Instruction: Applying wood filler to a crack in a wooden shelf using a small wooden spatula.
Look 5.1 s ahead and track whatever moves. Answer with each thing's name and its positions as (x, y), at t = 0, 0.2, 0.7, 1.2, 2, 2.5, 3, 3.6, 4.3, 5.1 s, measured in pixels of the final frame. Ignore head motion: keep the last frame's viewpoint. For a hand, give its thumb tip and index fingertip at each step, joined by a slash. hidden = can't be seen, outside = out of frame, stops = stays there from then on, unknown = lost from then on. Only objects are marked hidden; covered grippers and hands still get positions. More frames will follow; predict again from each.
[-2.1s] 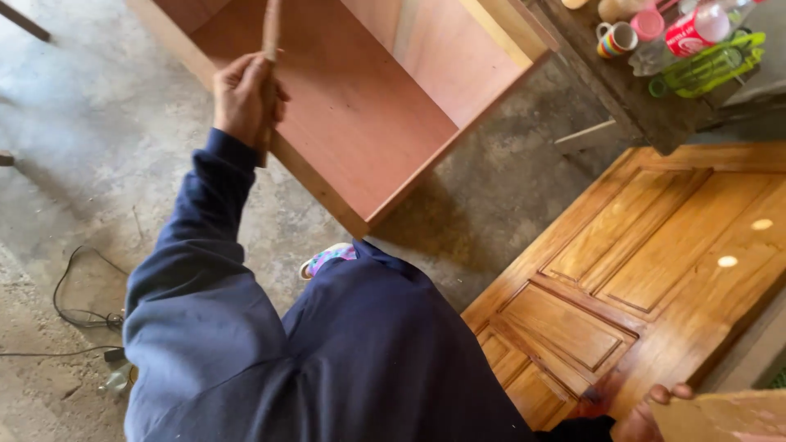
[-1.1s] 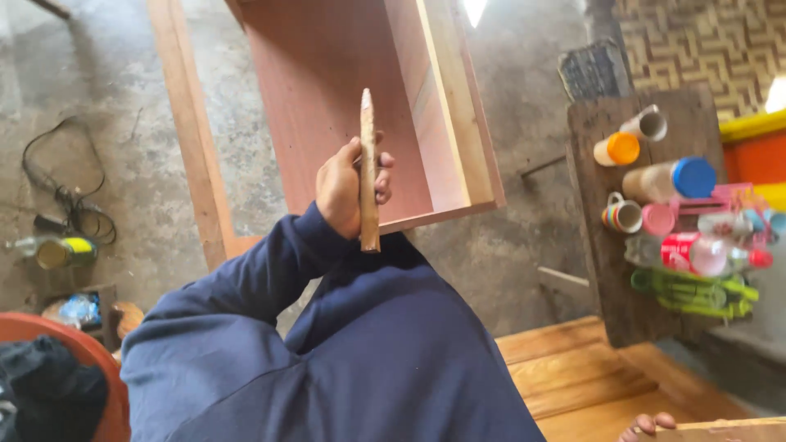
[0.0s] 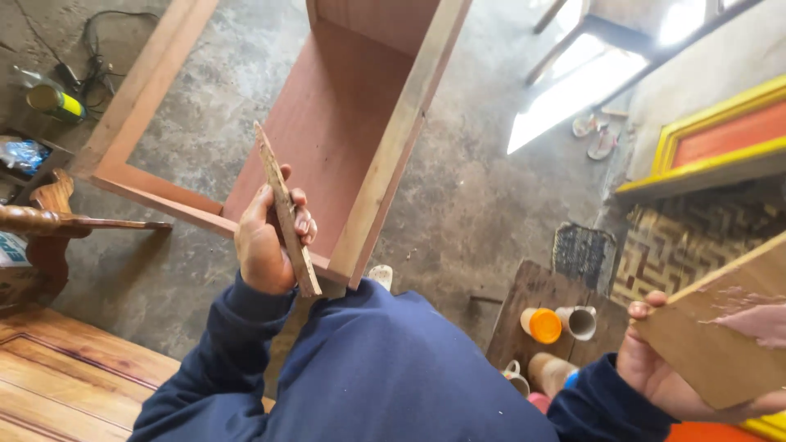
pointed wooden spatula stick: (285, 209) (288, 205) (324, 187) (462, 37) outside outside outside (565, 24) outside (605, 78)
small wooden board with pink filler: (734, 322) (732, 276) (722, 61) outside outside outside outside outside outside outside
left hand: (266, 187)/(286, 171) (264, 182)/(284, 166) (305, 175)/(316, 153) (439, 19)/(454, 9) outside outside outside (576, 22)/(560, 28) outside (610, 70)/(595, 68)
right hand: outside/(735, 310) (785, 325)/(739, 250) (780, 88)/(731, 39) outside outside outside outside outside outside outside

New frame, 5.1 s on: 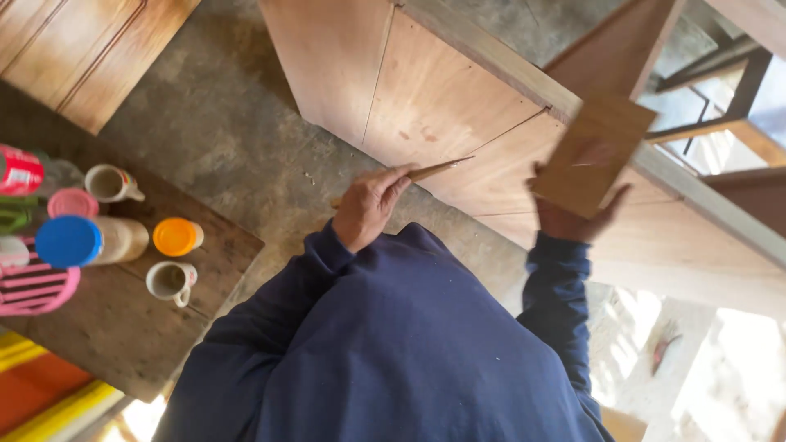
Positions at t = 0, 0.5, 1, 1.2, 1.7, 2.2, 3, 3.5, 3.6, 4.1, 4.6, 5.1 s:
pointed wooden spatula stick: (403, 179) (375, 174) (351, 182) (352, 183) (373, 180) (344, 173) (323, 180) (326, 188) (329, 189) (340, 179) (340, 175) (354, 163)
small wooden board with pink filler: (593, 156) (450, 195) (431, 212) (423, 217) (434, 224) (436, 201) (418, 208) (425, 213) (426, 214) (430, 209) (440, 205) (444, 206)
left hand: (410, 182)/(416, 169) (383, 175)/(388, 158) (365, 187)/(374, 170) (368, 186)/(376, 173) (386, 191)/(399, 180) (362, 183)/(374, 171) (346, 184)/(350, 173) (350, 192)/(353, 185) (353, 193)/(355, 187) (367, 191)/(366, 181) (366, 186)/(367, 175) (383, 181)/(387, 167)
right hand: (631, 190)/(592, 149) (484, 203)/(438, 190) (465, 215)/(419, 205) (457, 218)/(409, 211) (465, 228)/(417, 219) (474, 215)/(428, 197) (451, 208)/(403, 205) (456, 215)/(409, 212) (457, 215)/(409, 212) (462, 215)/(415, 207) (478, 219)/(429, 197) (491, 222)/(438, 197)

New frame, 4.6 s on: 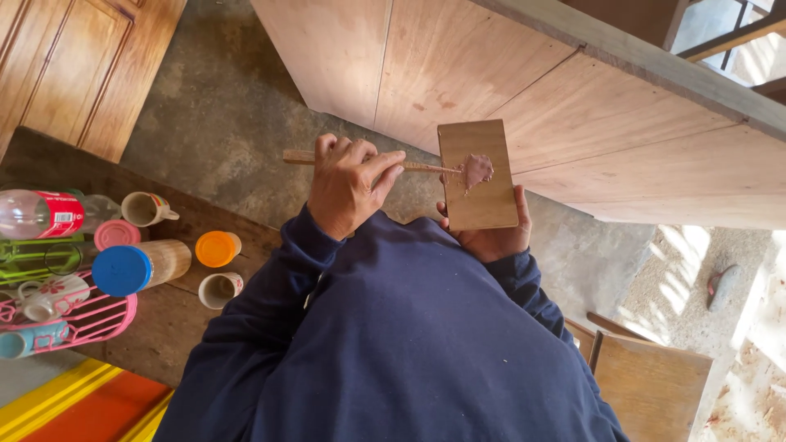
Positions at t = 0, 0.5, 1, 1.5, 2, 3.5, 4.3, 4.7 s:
pointed wooden spatula stick: (371, 162) (384, 147) (387, 140) (386, 135) (383, 135) (387, 145) (381, 148) (379, 144)
left hand: (400, 170)/(400, 157) (418, 161)/(421, 145) (422, 158)/(423, 144) (421, 153)/(420, 143) (417, 155)/(416, 145) (420, 163)/(415, 156) (414, 164)/(408, 159) (414, 159)/(406, 155)

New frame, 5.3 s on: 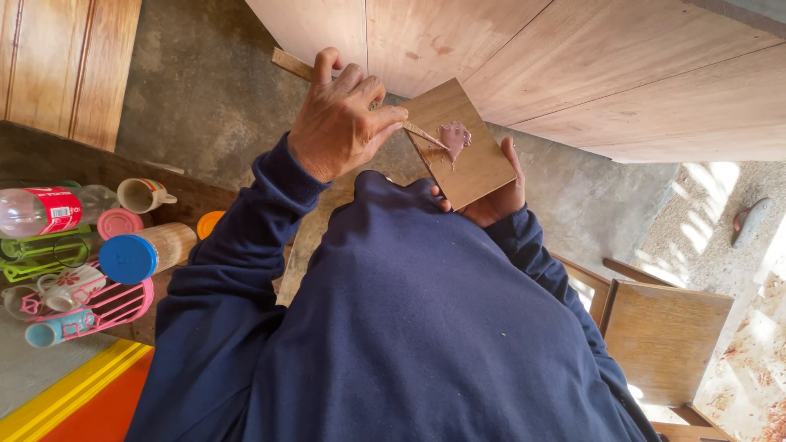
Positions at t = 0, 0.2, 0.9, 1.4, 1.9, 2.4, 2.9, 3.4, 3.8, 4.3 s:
pointed wooden spatula stick: (361, 103) (364, 101) (393, 138) (462, 74) outside outside outside outside outside outside
small wooden board with pink filler: (457, 144) (459, 145) (465, 141) (635, 107) outside outside outside outside outside outside
left hand: (398, 125)/(401, 114) (397, 127)/(400, 117) (409, 139)/(420, 136) (478, 86)/(491, 73) outside outside outside outside outside outside
right hand: (512, 137)/(450, 132) (512, 137)/(449, 133) (520, 139)/(455, 133) (677, 137)/(621, 96) outside outside outside outside outside outside

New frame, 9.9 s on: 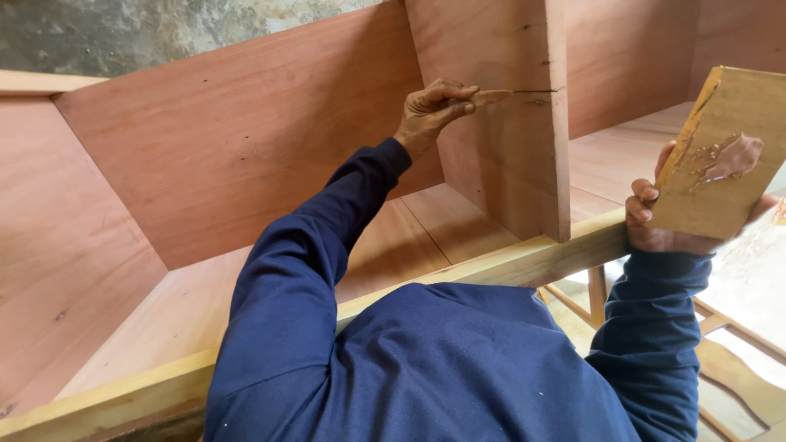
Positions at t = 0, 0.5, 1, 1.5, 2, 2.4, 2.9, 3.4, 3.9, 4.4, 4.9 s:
pointed wooden spatula stick: (461, 102) (469, 80) (558, 230) (574, 246) (576, 251) (564, 253) (563, 270) (525, 239) (534, 197) (452, 115) (473, 115)
small wooden board with pink filler: (725, 153) (730, 153) (695, 214) (699, 251) (699, 263) (677, 264) (654, 258) (633, 252) (674, 213) (707, 199) (705, 198)
left hand: (468, 108)/(473, 91) (468, 73)/(491, 60) (615, 244)/(598, 222) (637, 269)/(601, 251) (638, 277)/(608, 257) (628, 285)/(591, 264) (612, 278)/(580, 273) (582, 243)/(543, 242) (566, 194)/(542, 202) (463, 101)/(467, 119) (488, 102)/(491, 120)
right hand: (776, 197)/(703, 143) (774, 197)/(713, 138) (773, 273)/(682, 216) (783, 296)/(692, 250) outside/(694, 258) (770, 293)/(677, 257) (745, 294)/(647, 240) (719, 293)/(625, 227) (737, 257)/(663, 207) (742, 241)/(686, 190) (741, 239)/(679, 188)

